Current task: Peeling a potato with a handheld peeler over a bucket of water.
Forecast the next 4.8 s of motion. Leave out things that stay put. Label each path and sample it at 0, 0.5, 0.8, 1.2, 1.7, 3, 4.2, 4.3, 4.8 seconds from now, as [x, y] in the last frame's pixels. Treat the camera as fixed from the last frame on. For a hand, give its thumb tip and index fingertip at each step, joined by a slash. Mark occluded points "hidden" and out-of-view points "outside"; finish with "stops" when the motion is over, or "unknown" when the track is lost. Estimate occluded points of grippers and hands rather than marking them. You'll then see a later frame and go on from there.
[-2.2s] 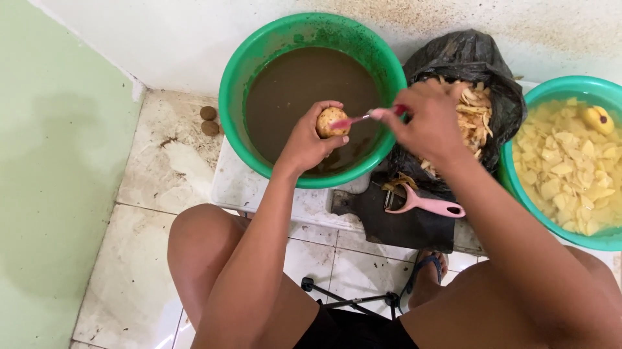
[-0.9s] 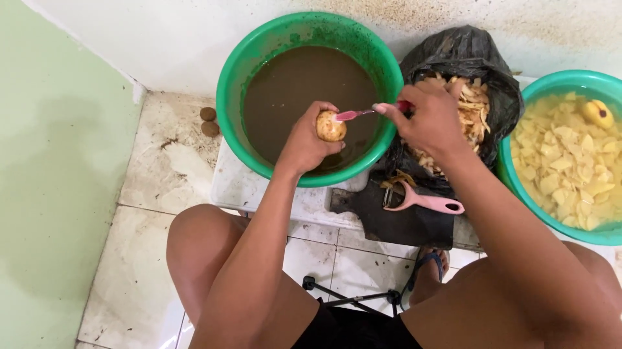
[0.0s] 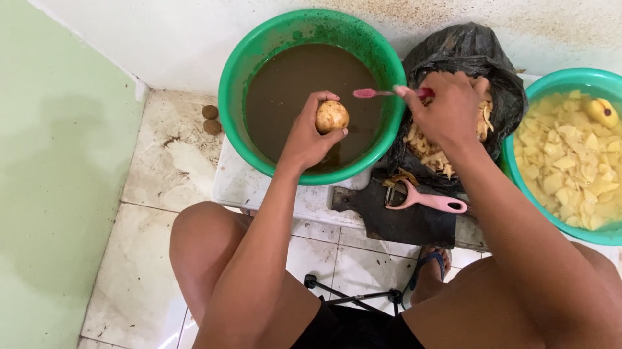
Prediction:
small round potato: [331, 117] [337, 117] [337, 115] [333, 118] [334, 120] [336, 125] stops
pink and red toothbrush: [395, 93] [385, 107] [375, 116] [374, 120] [382, 102] [379, 111] [385, 109] [373, 117] [367, 126]
left hand: [347, 133]/[336, 100] [332, 117]/[341, 99] [329, 112]/[339, 97] [338, 139]/[340, 95] [353, 136]/[335, 105] [354, 144]/[341, 114] [357, 151]/[347, 117] stops
right hand: [403, 91]/[425, 99] [387, 107]/[414, 101] [374, 119]/[392, 111] [380, 118]/[391, 113] [385, 101]/[415, 105] [381, 109]/[405, 111] [387, 109]/[410, 109] [377, 116]/[398, 115] [367, 125]/[391, 121]

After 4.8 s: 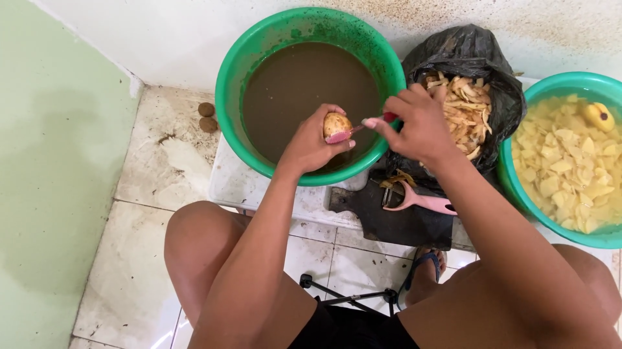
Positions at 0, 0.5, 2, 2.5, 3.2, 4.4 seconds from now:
small round potato: [336, 127] [339, 126] [339, 128] [340, 128] [328, 116] [336, 127]
pink and red toothbrush: [365, 126] [362, 124] [380, 108] [370, 118] [375, 119] [366, 124]
left hand: [353, 149]/[344, 116] [354, 151]/[349, 112] [354, 144]/[349, 117] [354, 144]/[352, 114] [343, 131]/[336, 101] [354, 142]/[341, 118]
right hand: [366, 125]/[389, 121] [367, 123]/[387, 120] [382, 107]/[406, 106] [374, 118]/[394, 117] [380, 115]/[399, 101] [372, 123]/[396, 130]

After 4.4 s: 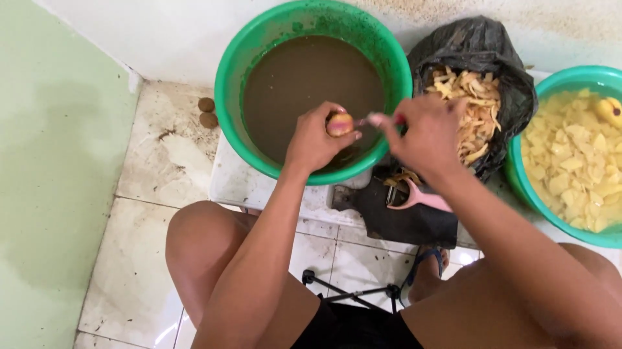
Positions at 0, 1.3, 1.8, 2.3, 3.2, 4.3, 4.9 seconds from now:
pink and red toothbrush: [369, 120] [375, 115] [373, 116] [371, 116] [367, 125] [369, 120] [381, 105]
left hand: [358, 139]/[344, 115] [354, 136]/[343, 117] [358, 138]/[347, 117] [356, 135]/[345, 114] [353, 134]/[344, 111] [352, 135]/[346, 107] [344, 135]/[337, 104]
right hand: [376, 120]/[400, 126] [383, 116]/[405, 121] [383, 111]/[405, 118] [382, 115]/[403, 118] [374, 126]/[396, 127] [377, 121]/[398, 123] [391, 102]/[414, 105]

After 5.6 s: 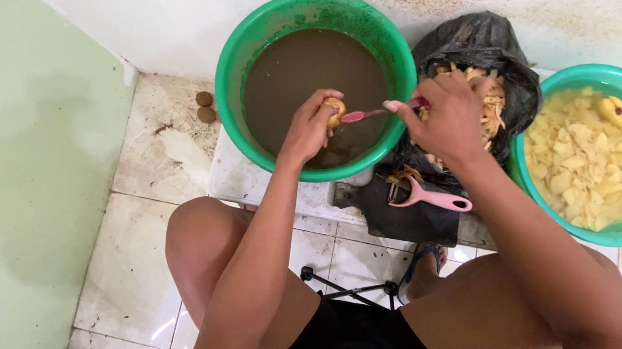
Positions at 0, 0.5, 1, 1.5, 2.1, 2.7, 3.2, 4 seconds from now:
small round potato: [333, 111] [342, 118] [340, 115] [340, 123] [341, 128] [343, 127] [342, 126] [341, 121]
pink and red toothbrush: [385, 110] [387, 97] [376, 114] [374, 116] [378, 113] [385, 110] [376, 116] [371, 120]
left hand: [332, 106]/[341, 100] [334, 100]/[352, 106] [336, 101]/[344, 107] [338, 103]/[349, 115] stops
right hand: [392, 106]/[419, 103] [393, 91]/[422, 98] [381, 113]/[403, 107] [377, 114]/[399, 111] [383, 110]/[404, 109] [389, 108]/[411, 108] [382, 114]/[403, 111] [375, 118]/[394, 115]

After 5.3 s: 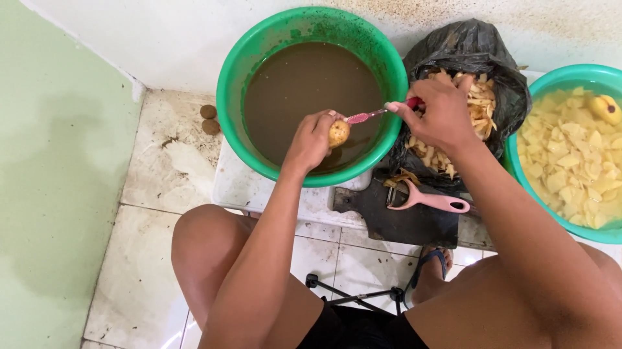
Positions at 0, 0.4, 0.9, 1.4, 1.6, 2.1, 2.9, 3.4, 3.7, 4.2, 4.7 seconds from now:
small round potato: [337, 132] [330, 122] [330, 117] [332, 120] [331, 121] [331, 122] [336, 123] [340, 126] [343, 129] [342, 123] [340, 128]
pink and red toothbrush: [385, 110] [386, 108] [375, 123] [378, 101] [360, 121] [372, 112] [374, 112] [364, 121] [376, 112] [364, 125] [382, 112]
left hand: [333, 114]/[346, 125] [344, 137]/[326, 112] [342, 124]/[334, 111] [316, 100]/[337, 106] [312, 94]/[339, 109] [318, 96]/[339, 111] [324, 98]/[340, 116] [328, 100]/[345, 115] [333, 101]/[350, 118] [331, 102]/[349, 114] [340, 108]/[347, 119]
right hand: [391, 109]/[412, 107] [390, 109]/[414, 96] [384, 120]/[396, 112] [386, 102]/[407, 103] [369, 121]/[385, 121] [381, 112]/[397, 112] [382, 113]/[399, 109] [368, 122]/[386, 118] [381, 114]/[399, 111] [371, 126]/[386, 118] [387, 110]/[406, 105]

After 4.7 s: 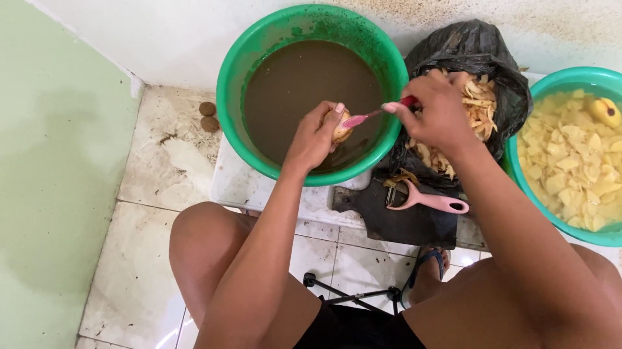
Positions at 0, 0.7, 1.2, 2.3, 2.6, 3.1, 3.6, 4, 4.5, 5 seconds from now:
small round potato: [340, 127] [337, 130] [324, 111] [335, 118] [339, 119] [345, 121] [343, 124] [339, 128] [344, 133] [350, 132]
pink and red toothbrush: [382, 111] [374, 108] [357, 137] [376, 107] [373, 109] [370, 132] [369, 127] [360, 143] [362, 146] [365, 140]
left hand: [340, 106]/[348, 118] [332, 101]/[346, 119] [341, 115]/[326, 95] [326, 105]/[339, 104] [350, 133]/[341, 106] [363, 133]/[353, 100] [357, 134]/[343, 113] [351, 138]/[341, 115] [354, 144]/[346, 120] [358, 147]/[345, 124]
right hand: [388, 109]/[406, 104] [382, 107]/[399, 101] [363, 132]/[376, 123] [383, 106]/[401, 102] [377, 110]/[394, 108] [388, 151]/[370, 125] [387, 164]/[367, 126] [378, 177]/[360, 139] [372, 179]/[365, 143] [372, 172]/[368, 135]

